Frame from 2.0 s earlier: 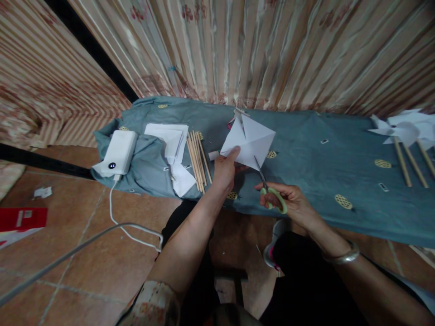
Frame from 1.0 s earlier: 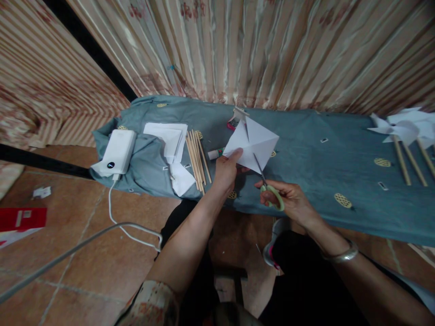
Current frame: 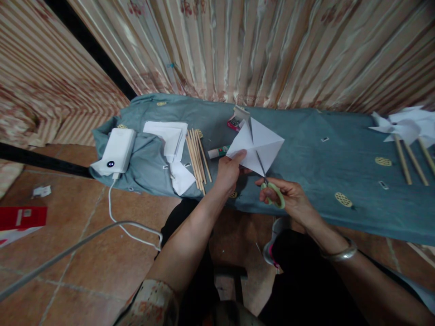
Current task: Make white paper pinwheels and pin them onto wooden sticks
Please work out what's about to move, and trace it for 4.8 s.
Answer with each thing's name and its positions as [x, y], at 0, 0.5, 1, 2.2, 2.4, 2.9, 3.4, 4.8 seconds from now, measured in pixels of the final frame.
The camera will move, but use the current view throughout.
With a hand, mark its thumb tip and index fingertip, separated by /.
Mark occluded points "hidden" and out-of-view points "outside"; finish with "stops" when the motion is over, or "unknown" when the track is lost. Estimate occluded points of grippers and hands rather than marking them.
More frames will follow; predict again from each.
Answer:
white paper square with diagonal slits: [256, 147] [255, 146] [254, 147] [265, 167] [269, 155] [266, 152] [242, 144] [250, 148]
green-handled scissors: [266, 183] [266, 182] [265, 182] [295, 162] [298, 154] [294, 152] [274, 180] [270, 188]
left hand: [246, 150]/[247, 154] [247, 150]/[248, 154] [246, 150]/[246, 153] [258, 158]/[257, 165] [260, 151]/[265, 157] [273, 163]/[265, 166] [246, 152]/[240, 148] [250, 155]/[245, 152]
right hand: [262, 190]/[256, 186] [261, 189]/[256, 186] [260, 189]/[255, 188] [276, 176]/[282, 168] [275, 165]/[283, 159] [271, 160]/[279, 155] [267, 185]/[260, 182] [265, 197]/[260, 196]

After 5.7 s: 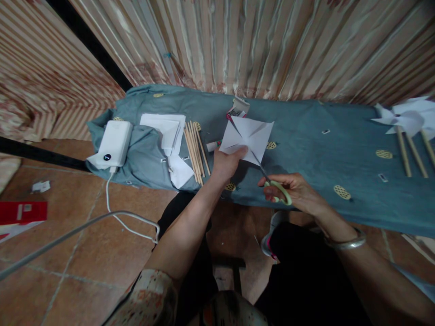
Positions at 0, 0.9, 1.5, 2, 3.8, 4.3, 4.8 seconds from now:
white paper square with diagonal slits: [247, 139] [253, 144] [253, 144] [250, 143] [253, 156] stops
green-handled scissors: [268, 180] [269, 179] [268, 178] [267, 177] [301, 163] [294, 161] [294, 159]
right hand: [262, 193]/[260, 189] [260, 192]/[261, 187] [260, 189]/[260, 188] [259, 188]/[261, 187] [301, 172]/[312, 161] [300, 166]/[304, 161] [295, 158]/[300, 151]

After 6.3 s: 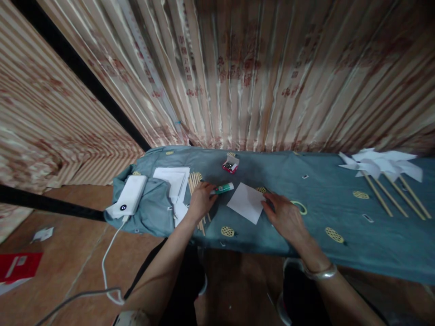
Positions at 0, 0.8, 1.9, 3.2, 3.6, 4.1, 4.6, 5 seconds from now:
green and white glue stick: [223, 188] [258, 198] [277, 191] [263, 194] stops
white glue stick cap: [212, 192] [241, 206] [220, 193] stops
left hand: [215, 195]/[218, 188] [254, 208]/[253, 202] [223, 199]/[226, 186] [258, 228]/[254, 210] stops
right hand: [264, 201]/[261, 197] [257, 198]/[257, 194] [272, 188]/[273, 192] [250, 200]/[257, 195] stops

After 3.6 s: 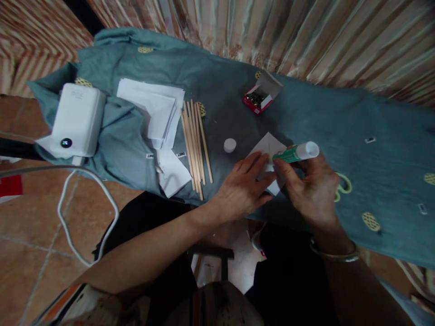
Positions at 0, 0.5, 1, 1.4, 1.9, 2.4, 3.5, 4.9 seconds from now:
green and white glue stick: [294, 155] [294, 157] [295, 158] [296, 155] [294, 156] [309, 156] [309, 157] [271, 151]
white glue stick cap: [230, 145] [230, 145] [230, 145] [230, 145] [230, 145] [230, 145] [255, 149] [243, 152]
left hand: [275, 201]/[275, 176] [276, 202]/[275, 175] [275, 201]/[275, 176] [275, 202]/[274, 176] [275, 202]/[275, 176] [274, 201]/[275, 177] [262, 160]/[259, 145] [258, 160]/[255, 148]
right hand: [278, 162]/[286, 153] [277, 164]/[283, 158] [279, 165]/[285, 157] [279, 163]/[285, 155] [276, 164]/[283, 156] [291, 162]/[296, 155] [319, 157]/[314, 155] [283, 164]/[282, 156]

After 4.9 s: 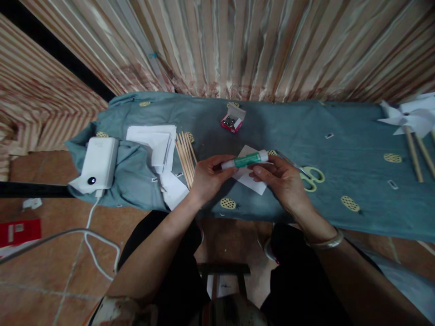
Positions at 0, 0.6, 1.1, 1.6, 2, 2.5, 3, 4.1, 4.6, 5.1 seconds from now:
white paper square with diagonal slits: [251, 171] [251, 171] [251, 171] [253, 168] [254, 167] [257, 181] stops
green and white glue stick: [246, 160] [247, 164] [247, 167] [221, 152] stops
white glue stick cap: [225, 165] [225, 168] [226, 171] [206, 157] stops
left hand: [237, 169]/[234, 160] [238, 170]/[235, 161] [238, 173]/[235, 163] [244, 181]/[244, 168] [252, 187]/[250, 185] [257, 202]/[256, 203] [256, 202]/[256, 202] [255, 200]/[259, 196] stops
right hand: [254, 168]/[255, 163] [264, 174]/[264, 154] [265, 171]/[262, 161] [270, 180]/[259, 172] [273, 184]/[260, 176] [267, 206]/[263, 198] [264, 200]/[262, 197] [261, 191]/[261, 194] [261, 191]/[261, 195] [265, 191]/[257, 189]

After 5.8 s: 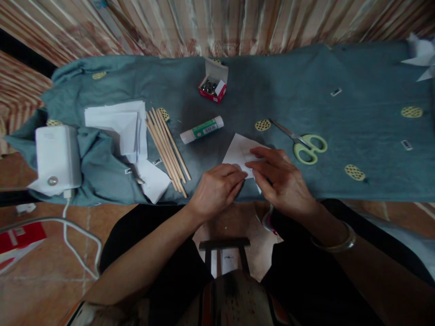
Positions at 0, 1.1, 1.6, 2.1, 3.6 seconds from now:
left hand: [244, 180]/[247, 177] [227, 170]/[235, 168] [246, 185]/[244, 179] [247, 189]/[242, 188] [244, 186]/[248, 180]
right hand: [257, 172]/[242, 167] [270, 163]/[264, 158] [265, 172]/[259, 175] [264, 182]/[255, 181] [255, 171]/[250, 173]

